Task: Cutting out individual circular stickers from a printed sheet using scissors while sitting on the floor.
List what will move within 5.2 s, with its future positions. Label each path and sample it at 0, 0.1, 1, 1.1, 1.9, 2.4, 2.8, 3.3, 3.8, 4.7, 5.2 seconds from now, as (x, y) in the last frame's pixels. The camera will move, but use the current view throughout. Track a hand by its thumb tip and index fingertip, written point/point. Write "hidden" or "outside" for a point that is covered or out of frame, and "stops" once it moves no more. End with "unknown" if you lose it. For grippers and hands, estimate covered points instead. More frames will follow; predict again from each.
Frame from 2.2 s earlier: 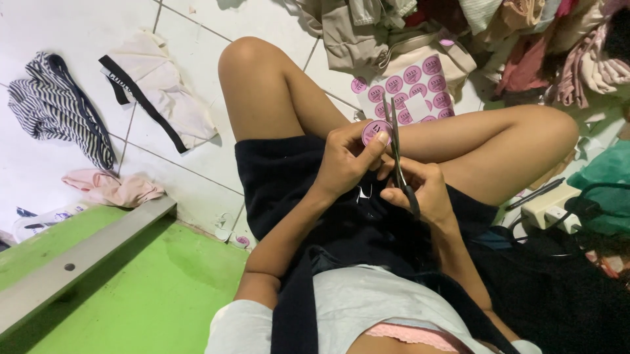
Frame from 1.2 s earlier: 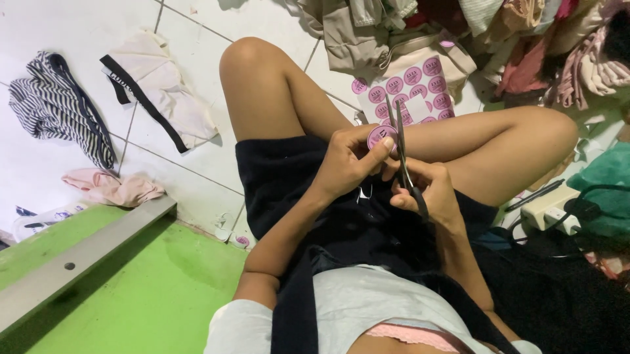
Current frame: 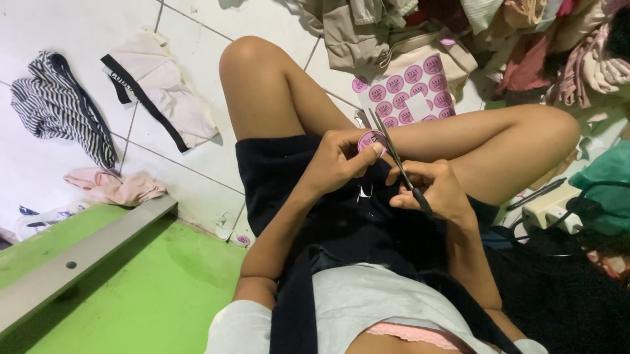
black-handled scissors: (398, 162) (398, 162) (392, 163) (392, 163) (399, 138) (395, 107) (379, 89) (382, 90) (373, 84) (383, 75) (389, 122)
round pink sticker: (372, 145) (372, 144) (367, 149) (366, 149) (361, 138) (359, 133) (342, 123) (345, 116) (340, 108) (342, 105) (344, 88)
left hand: (383, 146)/(371, 165) (384, 147)/(373, 165) (379, 151)/(368, 168) (379, 151)/(367, 167) (369, 165)/(367, 162) (365, 138)/(358, 149) (352, 128)/(340, 144) (348, 119)/(339, 135) (342, 111)/(339, 123) (343, 105)/(341, 120) (347, 87)/(345, 104)
right hand: (387, 201)/(389, 184) (388, 202)/(391, 185) (388, 204)/(391, 189) (388, 203)/(390, 186) (380, 149)/(385, 144) (367, 132)/(370, 118) (347, 121)/(353, 96) (350, 118)/(357, 96) (341, 115)/(350, 92) (347, 112)/(356, 88) (377, 173)/(360, 116)

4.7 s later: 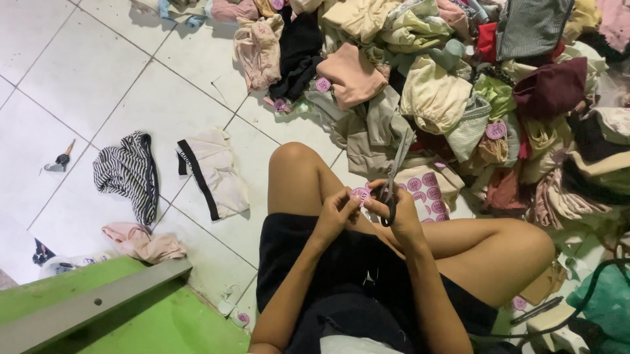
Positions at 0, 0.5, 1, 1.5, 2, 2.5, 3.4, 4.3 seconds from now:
black-handled scissors: (392, 179) (396, 209) (396, 221) (397, 223) (399, 222) (400, 224) (399, 222) (394, 221)
round pink sticker: (360, 196) (365, 182) (383, 197) (384, 201) (385, 201) (386, 201) (386, 201) (378, 202)
left hand: (361, 196)/(358, 207) (368, 181)/(365, 193) (385, 195)/(380, 203) (387, 199)/(380, 210) (389, 200)/(382, 211) (389, 199)/(382, 211) (389, 201)/(383, 213) (381, 201)/(374, 212)
right hand: (364, 201)/(372, 185) (386, 245)/(374, 204) (384, 252)/(378, 235) (378, 254)/(377, 224) (380, 252)/(381, 222) (383, 254)/(384, 223) (381, 249)/(384, 222) (377, 244)/(378, 221)

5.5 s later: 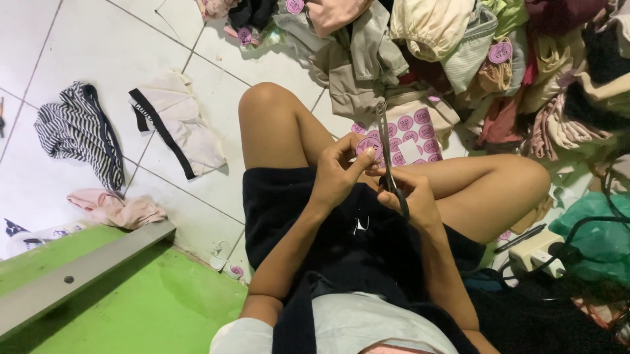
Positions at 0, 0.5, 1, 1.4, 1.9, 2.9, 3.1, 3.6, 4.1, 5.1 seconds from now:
black-handled scissors: (388, 165) (384, 169) (384, 168) (384, 168) (387, 167) (421, 158) (423, 156) (428, 147) (434, 154) (444, 161)
round pink sticker: (369, 150) (366, 149) (366, 151) (366, 151) (359, 150) (387, 175) (390, 174) (397, 161) (401, 161) (410, 172)
black and white striped garment: (80, 130) (80, 130) (80, 130) (80, 130) (80, 130) (80, 130) (80, 130) (80, 130) (210, 11) hidden
pale underwear with black waistband: (179, 124) (179, 124) (179, 124) (179, 124) (179, 124) (179, 124) (179, 124) (179, 124) (256, 75) hidden
left hand: (373, 150)/(365, 161) (369, 149)/(359, 159) (368, 150)/(359, 161) (367, 150)/(358, 162) (364, 149)/(355, 161) (226, 101)/(222, 99) (159, 94)/(134, 91) (175, 76)/(121, 68) (235, 78)/(227, 64) outside
right hand: (371, 193)/(370, 165) (373, 209)/(367, 175) (372, 204)/(367, 169) (371, 205)/(367, 169) (371, 201)/(369, 165) (391, 178)/(401, 157) (392, 180)/(402, 156) (397, 166)/(409, 144) (399, 169)/(416, 146) (413, 180)/(421, 158)

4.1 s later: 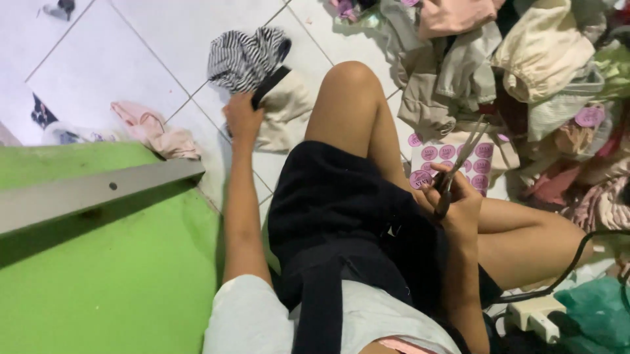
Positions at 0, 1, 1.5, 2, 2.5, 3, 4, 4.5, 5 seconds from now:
black-handled scissors: (454, 172) (463, 178) (463, 159) (417, 191) (418, 197) stops
round pink sticker: (421, 180) (430, 190) (422, 174) (402, 169) (407, 173) stops
left hand: (261, 110)/(255, 98) (394, 31)/(373, 8) (427, 178)/(423, 178) (404, 167)/(404, 172) (411, 171)/(406, 178) (412, 173)/(405, 179) (415, 172)/(409, 179) (412, 172)/(407, 179) (410, 174)/(403, 182)
right hand: (419, 188)/(435, 165) (433, 197)/(441, 176) (425, 180)/(437, 158) (399, 226)/(396, 196) (397, 230)/(398, 201) (400, 227)/(398, 207) (401, 218)/(406, 216) (402, 223)/(403, 203) (404, 223)/(404, 202)

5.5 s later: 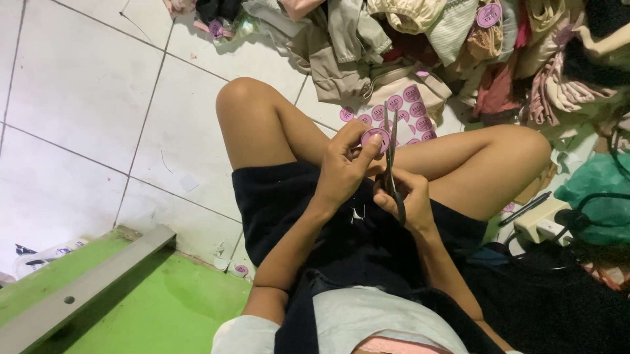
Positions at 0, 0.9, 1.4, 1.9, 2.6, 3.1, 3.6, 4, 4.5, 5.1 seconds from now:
black-handled scissors: (390, 165) (392, 163) (392, 164) (390, 165) (388, 166) (386, 167) (386, 169) (384, 169) (432, 139) (447, 140)
round pink sticker: (375, 141) (376, 144) (375, 144) (371, 144) (367, 145) (363, 145) (362, 147) (361, 147) (373, 161) (388, 162)
left hand: (375, 133)/(376, 144) (376, 138)/(374, 149) (377, 138)/(374, 152) (377, 138)/(372, 153) (372, 138)/(369, 151) (369, 141)/(363, 151) (365, 143)/(361, 154) (367, 143)/(360, 154) (376, 162)/(361, 167) (386, 175)/(387, 137)
right hand: (365, 196)/(372, 188) (367, 196)/(375, 192) (371, 196)/(372, 178) (368, 197)/(370, 175) (372, 199)/(374, 174) (373, 199)/(373, 178) (372, 201)/(374, 182) (372, 199)/(374, 181) (383, 168)/(394, 142) (397, 163)/(412, 145)

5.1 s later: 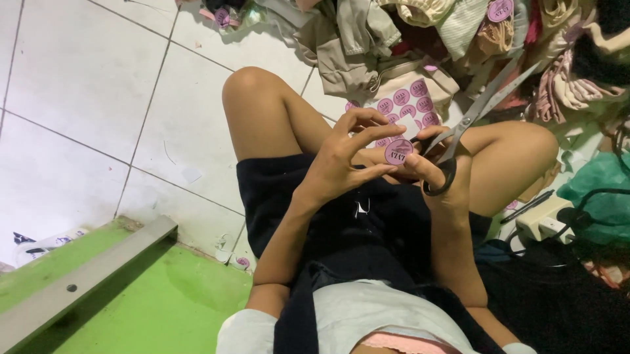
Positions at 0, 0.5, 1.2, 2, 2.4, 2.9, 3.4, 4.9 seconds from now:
black-handled scissors: (459, 131) (460, 127) (453, 138) (396, 163) (392, 162) (392, 162) (394, 164) (398, 168)
round pink sticker: (399, 152) (399, 151) (398, 153) (376, 147) (373, 143) (374, 142) (376, 141) (376, 149)
left hand: (397, 165)/(400, 125) (397, 164)/(398, 134) (402, 175)/(396, 140) (381, 141)/(370, 161) (377, 136)/(370, 158) (381, 136)/(370, 157) (381, 135)/(373, 157) (383, 141)/(372, 165)
right hand: (407, 154)/(423, 136) (413, 150)/(418, 139) (399, 162)/(415, 143) (382, 208)/(376, 169) (375, 206)/(372, 168) (373, 206)/(372, 164) (377, 201)/(376, 165) (385, 201)/(385, 179)

